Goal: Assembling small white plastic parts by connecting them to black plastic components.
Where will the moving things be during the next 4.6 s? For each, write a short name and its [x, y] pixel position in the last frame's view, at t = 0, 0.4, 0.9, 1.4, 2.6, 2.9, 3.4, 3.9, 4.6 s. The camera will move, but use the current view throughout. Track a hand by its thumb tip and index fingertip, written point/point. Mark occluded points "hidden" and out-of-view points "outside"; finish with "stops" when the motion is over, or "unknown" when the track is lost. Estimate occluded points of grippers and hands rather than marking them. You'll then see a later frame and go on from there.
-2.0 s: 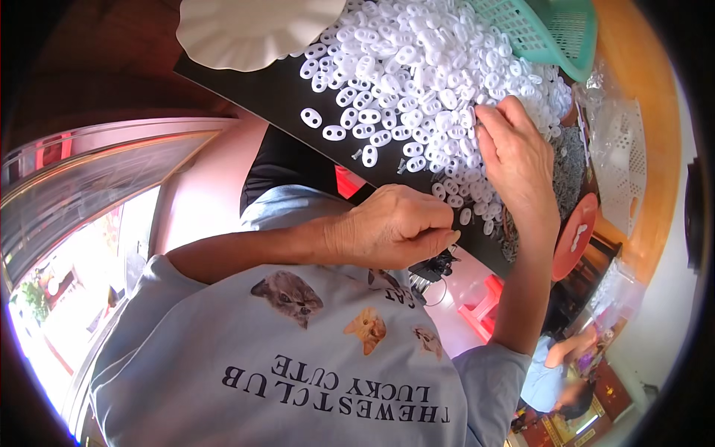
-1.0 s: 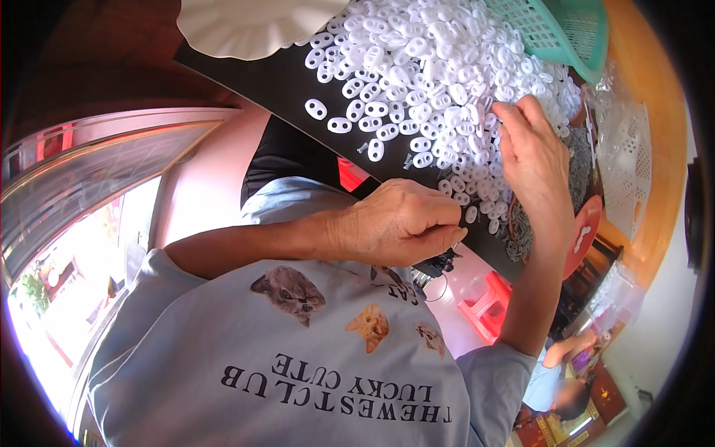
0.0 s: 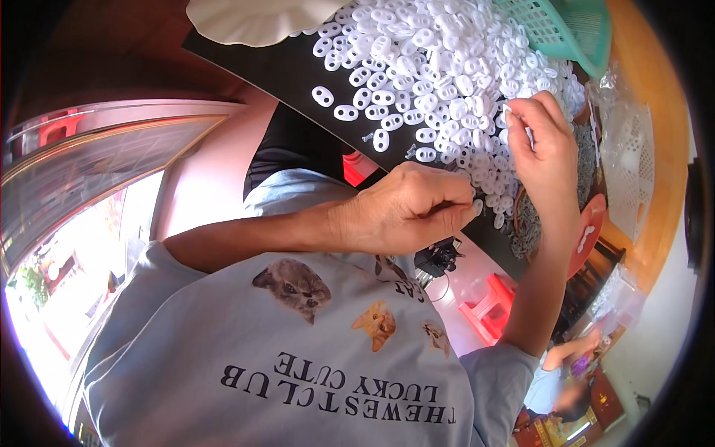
white plastic cord-lock insert: [506, 111] [496, 153] [469, 189] [463, 201] [474, 213] [477, 213] [475, 208] [474, 208] [479, 214]
left hand: [467, 221]/[450, 219] [477, 184]/[471, 187] [455, 194]/[461, 188] [451, 209]/[444, 209] [470, 212]/[455, 216] [471, 213]/[457, 216] [468, 209]/[459, 216] [467, 208]/[459, 215] [469, 209]/[464, 223]
right hand: [515, 117]/[517, 109] [504, 161]/[507, 150] [474, 199]/[487, 191] [479, 211]/[485, 200] [557, 181]/[561, 180] [564, 182]/[566, 181] [562, 175]/[564, 175] [560, 180]/[562, 183] [495, 207]/[505, 213]

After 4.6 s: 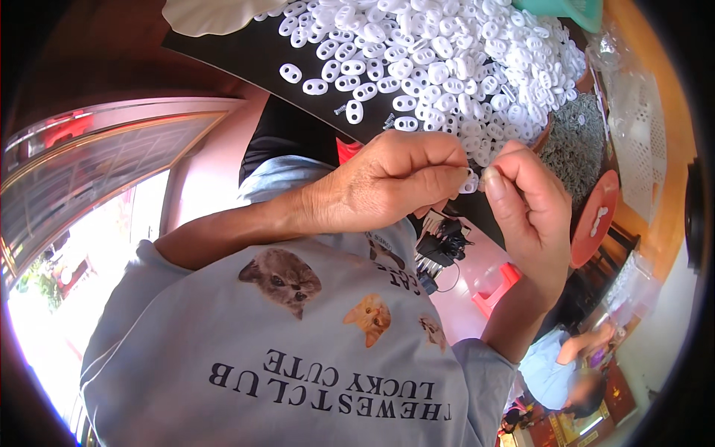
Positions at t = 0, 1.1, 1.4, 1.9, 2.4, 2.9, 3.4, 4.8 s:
white plastic cord-lock insert: [469, 182] [446, 178] [451, 174] [444, 169] [440, 168] [436, 167] [442, 163] [443, 116]
small metal spring: [481, 181] [463, 166] [458, 162] [451, 153] [449, 154] [446, 155] hidden [459, 113]
left hand: [456, 177]/[452, 194] [440, 170]/[438, 194] [443, 167]/[438, 194] [439, 162]/[435, 187] [433, 152]/[433, 175] [431, 157]/[429, 180] [434, 156]/[430, 184] [423, 100]/[438, 140]
right hand: [486, 173]/[500, 180] [455, 169]/[463, 177] [463, 167]/[469, 176] [457, 150]/[467, 167] [451, 143]/[455, 163] [453, 157]/[458, 175] [483, 143]/[487, 141] [460, 141]/[456, 115]

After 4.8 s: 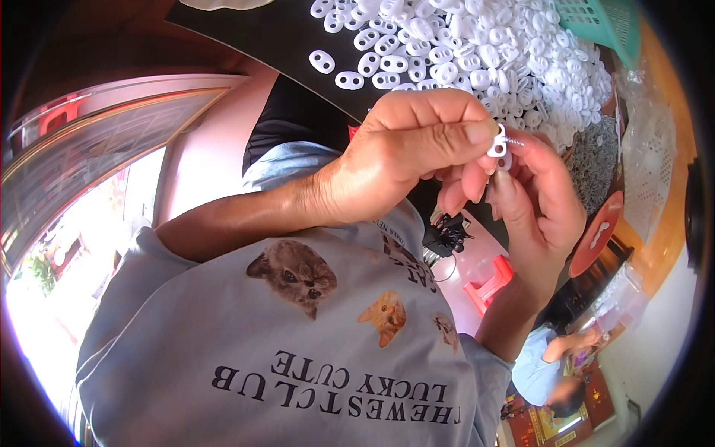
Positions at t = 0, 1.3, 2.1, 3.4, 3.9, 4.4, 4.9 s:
white plastic cord-lock insert: [497, 142] [476, 180] [472, 175] [456, 181] [467, 190] hidden hidden
white oval two-hole cord-lock shell: [505, 161] [502, 180] [494, 173] [470, 178] [477, 184] [470, 200] [468, 187]
left hand: [482, 123]/[486, 164] [469, 169]/[463, 189] [466, 162]/[463, 183] [464, 150]/[457, 176] [470, 169]/[457, 189] [462, 187]/[440, 203] [462, 174]/[447, 198]
right hand: [507, 167]/[507, 140] [510, 172]/[500, 179] [504, 165]/[496, 172] [454, 184]/[471, 158] [458, 190]/[480, 173] [458, 201]/[474, 190] [451, 195]/[475, 176]

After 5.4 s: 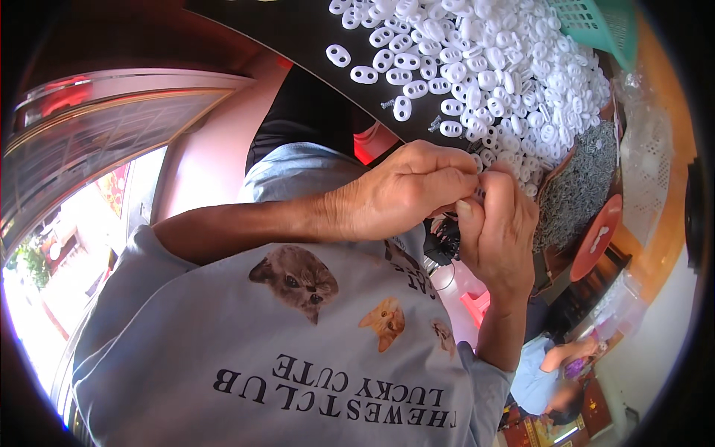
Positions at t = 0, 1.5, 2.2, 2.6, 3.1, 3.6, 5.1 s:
white oval two-hole cord-lock shell: [479, 194] [496, 193] [608, 233] [609, 231] [609, 231] [609, 231] hidden
left hand: [469, 186]/[456, 205] [487, 177]/[472, 203] [495, 196]/[469, 199] [483, 191]/[455, 186] [491, 199]/[460, 192] [489, 200]/[462, 192] [482, 203]/[456, 194]
right hand: [445, 193]/[480, 193] [460, 222]/[499, 181] [614, 238]/[611, 234] [593, 170]/[597, 159] [537, 101]/[539, 81] [544, 113]/[545, 99] [537, 132]/[533, 112]

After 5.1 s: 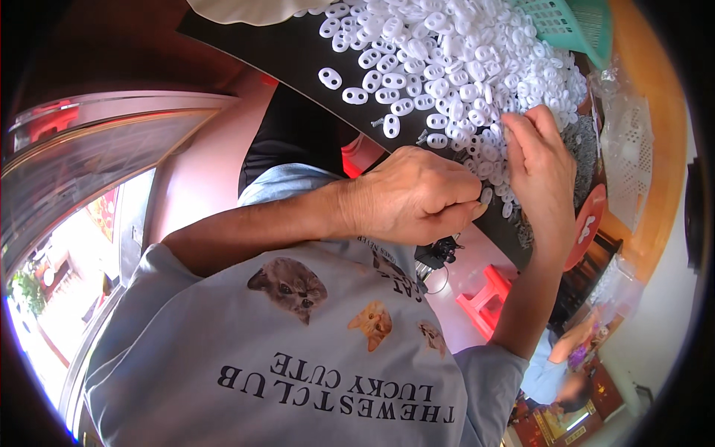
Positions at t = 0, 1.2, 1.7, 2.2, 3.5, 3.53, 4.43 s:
white plastic cord-lock insert: hidden [509, 99] [475, 171] [444, 222] [432, 212] [432, 211] [440, 222]
left hand: [469, 208]/[444, 202] [472, 204]/[448, 200] [468, 194]/[458, 190] [435, 234]/[439, 225] [426, 213]/[423, 222] [426, 213]/[422, 220] [433, 226]/[428, 229]
right hand: [516, 136]/[511, 118] [517, 109]/[516, 96] [484, 181]/[484, 171] [452, 219]/[464, 220] [522, 143]/[524, 126] [518, 151]/[519, 135] [570, 192]/[572, 185]

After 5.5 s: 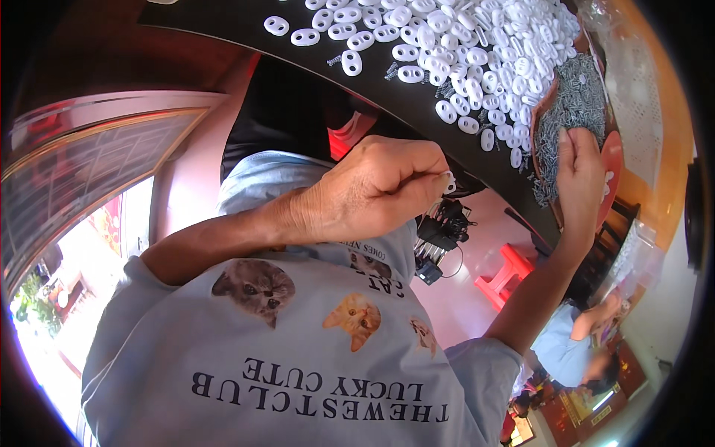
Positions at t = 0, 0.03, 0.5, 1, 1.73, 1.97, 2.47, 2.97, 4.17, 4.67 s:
white plastic cord-lock insert: [449, 182] [450, 183] [447, 178] [448, 174] [441, 177] [433, 181] [417, 171] [414, 156] [410, 98] [418, 101]
small metal spring: hidden hidden hidden hidden [453, 177] [443, 172] [433, 161] [422, 148] hidden hidden
left hand: [441, 185]/[433, 191] [441, 185]/[434, 192] [435, 183]/[426, 190] [436, 179]/[426, 186] [432, 172]/[432, 190] [426, 176]/[423, 191] [412, 164]/[404, 187] [403, 151]/[402, 175] [400, 100]/[402, 119] [409, 102]/[412, 116]
right hand: [570, 135]/[573, 137] [570, 135]/[573, 137] [578, 134]/[577, 135] [577, 129]/[579, 131] [466, 167]/[477, 173] [450, 167]/[464, 176] [427, 156]/[438, 163] [432, 139]/[441, 151] outside [504, 18]/outside

